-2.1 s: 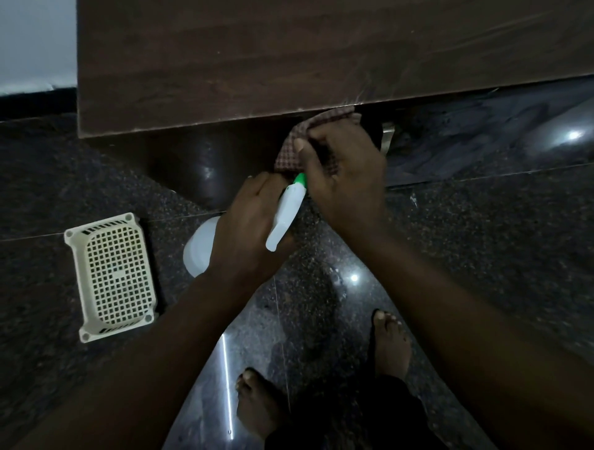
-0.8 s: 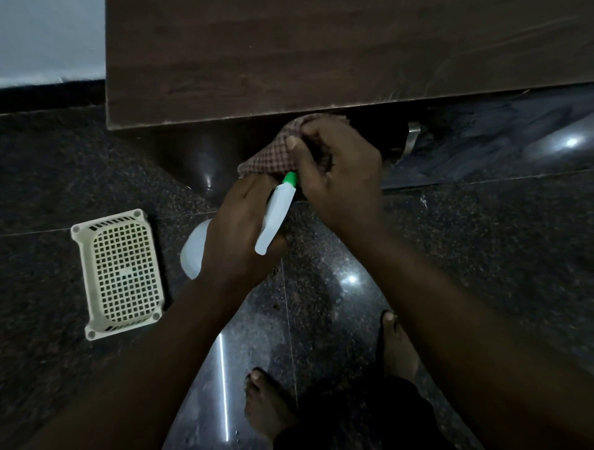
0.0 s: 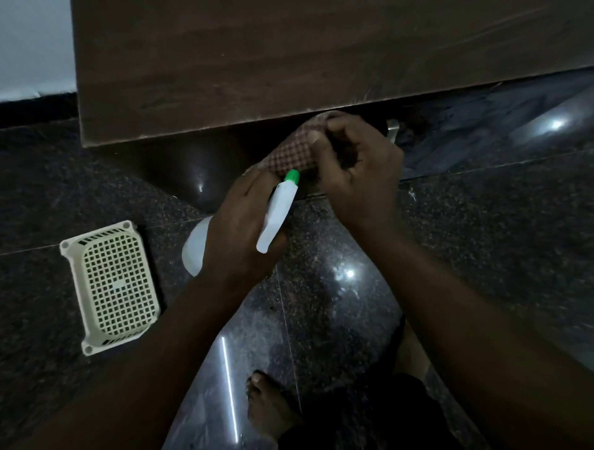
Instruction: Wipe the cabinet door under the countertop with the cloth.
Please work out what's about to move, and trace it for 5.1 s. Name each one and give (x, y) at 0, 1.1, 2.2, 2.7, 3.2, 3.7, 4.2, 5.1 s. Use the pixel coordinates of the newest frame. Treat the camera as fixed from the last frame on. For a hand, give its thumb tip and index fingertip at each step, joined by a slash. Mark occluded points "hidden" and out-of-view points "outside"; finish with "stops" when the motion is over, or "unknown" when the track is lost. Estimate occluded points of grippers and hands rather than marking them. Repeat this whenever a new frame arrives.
white spray bottle with green nozzle: (276, 215) (357, 195) (415, 179) (415, 186) (444, 175) (479, 178) (505, 170) (493, 159)
red checkered cloth: (299, 147) (394, 135) (500, 108) (488, 120) (467, 129) (493, 132) (493, 128) (501, 125)
left hand: (276, 214)/(278, 195) (351, 188)/(356, 184) (417, 180)/(411, 172) (416, 181)/(416, 179) (440, 173)/(443, 163) (484, 162)/(474, 164) (509, 164)/(491, 156) (489, 162)/(488, 149)
right hand: (322, 133)/(325, 134) (417, 124)/(415, 127) (537, 91)/(531, 99) (538, 102)/(533, 106) (488, 124)/(487, 124) (486, 134)/(485, 136) (483, 137)/(485, 136) (520, 110)/(515, 118)

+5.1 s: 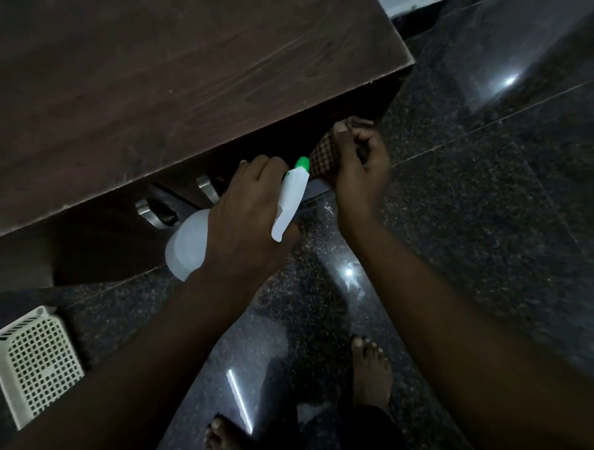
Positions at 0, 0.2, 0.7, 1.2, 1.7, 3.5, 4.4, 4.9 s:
white spray bottle with green nozzle: (290, 202) (292, 205) (292, 203) (291, 199) (299, 196) (306, 230) (300, 236) (290, 241)
red checkered cloth: (329, 148) (334, 150) (343, 159) (367, 121) (343, 146) (344, 178) (339, 183) (316, 168)
left hand: (285, 207)/(281, 194) (286, 208)/(282, 196) (290, 203)/(283, 196) (290, 201)/(285, 192) (296, 193)/(294, 189) (304, 233)/(303, 223) (295, 233)/(290, 238) (282, 246)/(282, 240)
right hand: (340, 130)/(339, 139) (339, 128)/(343, 138) (374, 125)/(344, 134) (348, 143)/(373, 103) (323, 157)/(333, 144) (333, 185)/(337, 178) (331, 192)/(334, 184) (308, 179)/(314, 168)

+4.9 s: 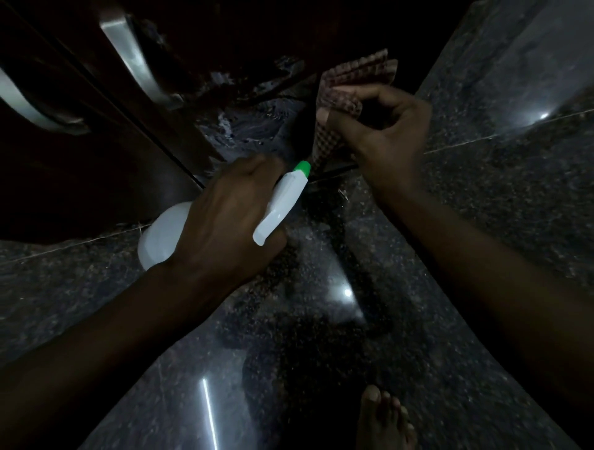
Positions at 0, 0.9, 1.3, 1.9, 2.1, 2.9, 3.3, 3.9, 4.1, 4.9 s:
white spray bottle with green nozzle: (281, 204) (251, 218) (247, 226) (226, 220) (226, 226) (191, 209) (181, 204) (159, 192) (152, 196) (157, 209)
red checkered cloth: (342, 98) (321, 107) (310, 145) (301, 151) (296, 147) (271, 128) (236, 112) (188, 39) (196, 63) (228, 134)
left hand: (268, 210)/(269, 200) (235, 202)/(241, 205) (225, 223)/(228, 209) (213, 229)/(214, 203) (214, 236)/(215, 207) (172, 216)/(180, 194) (155, 217)/(177, 176) (135, 209)/(156, 162) (128, 212)/(148, 170) (132, 224)/(153, 186)
right hand: (326, 115)/(338, 100) (307, 119)/(319, 103) (297, 154)/(305, 143) (290, 163)/(297, 150) (285, 154)/(293, 143) (259, 134)/(270, 120) (235, 122)/(236, 105) (176, 45)/(188, 18) (188, 75)/(196, 50) (225, 141)/(226, 125)

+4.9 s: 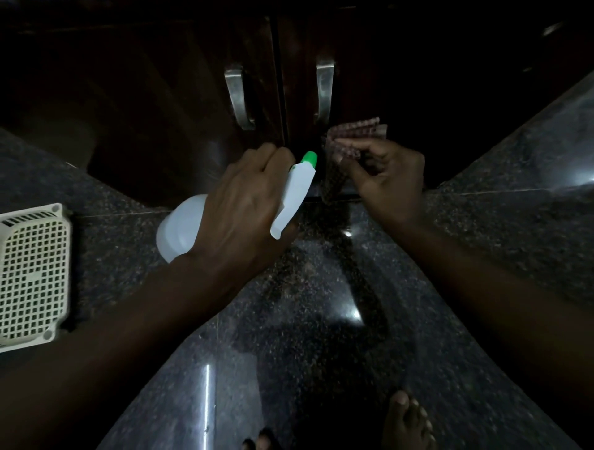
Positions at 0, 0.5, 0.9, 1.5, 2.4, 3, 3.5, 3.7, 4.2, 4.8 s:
white spray bottle with green nozzle: (293, 196) (286, 215) (279, 225) (265, 226) (259, 229) (266, 231) (300, 230) (306, 230) (324, 227) (340, 224)
red checkered cloth: (343, 148) (353, 176) (328, 156) (308, 182) (284, 178) (316, 194) (349, 201) (337, 198) (375, 199) (380, 198)
left hand: (285, 203)/(286, 178) (283, 217)/(276, 208) (269, 233)/(269, 217) (256, 240)/(258, 217) (247, 247)/(250, 220) (255, 244)/(259, 223) (285, 238)/(293, 220) (296, 242)/(302, 218) (314, 237)/(318, 219) (328, 233)/(333, 218)
right hand: (340, 153)/(342, 141) (352, 177)/(351, 167) (329, 154)/(331, 138) (308, 183)/(305, 171) (285, 182)/(283, 169) (317, 197)/(310, 186) (352, 200)/(343, 191) (337, 196)/(329, 186) (378, 193)/(372, 187) (385, 194)/(378, 186)

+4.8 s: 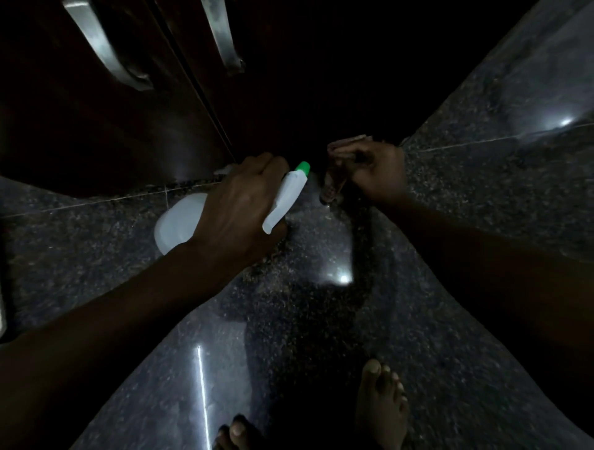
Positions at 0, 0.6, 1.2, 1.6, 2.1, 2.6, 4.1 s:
white spray bottle with green nozzle: (286, 198) (291, 192) (304, 198) (302, 195) (305, 185) (318, 185) (354, 110)
red checkered cloth: (338, 163) (354, 161) (344, 157) (342, 152) (377, 140) (384, 162) (429, 63)
left hand: (272, 209)/(277, 191) (288, 192)/(282, 187) (294, 203)/(293, 188) (302, 179)/(294, 189) (296, 181)/(299, 179) (312, 187)/(307, 175) (336, 118)/(343, 102)
right hand: (342, 158)/(335, 149) (356, 169)/(351, 157) (347, 154)/(344, 142) (352, 138)/(347, 131) (400, 123)/(393, 117) (398, 146)/(390, 141) (476, 15)/outside

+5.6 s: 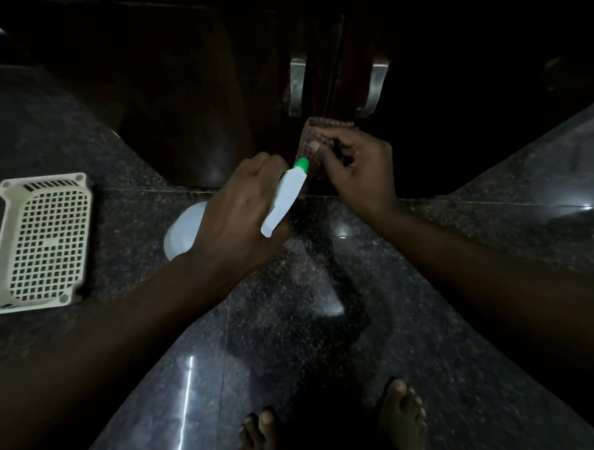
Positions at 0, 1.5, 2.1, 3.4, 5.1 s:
white spray bottle with green nozzle: (285, 199) (249, 174) (252, 181) (244, 174) (302, 162)
red checkered cloth: (314, 142) (314, 161) (317, 162) (297, 72) (384, 98)
left hand: (273, 207)/(281, 191) (239, 184)/(241, 170) (240, 177)/(242, 172) (234, 180)/(241, 162) (292, 170)/(296, 150)
right hand: (319, 143)/(319, 128) (317, 141)/(317, 123) (333, 132)/(335, 114) (297, 124)/(268, 83) (402, 118)/(425, 66)

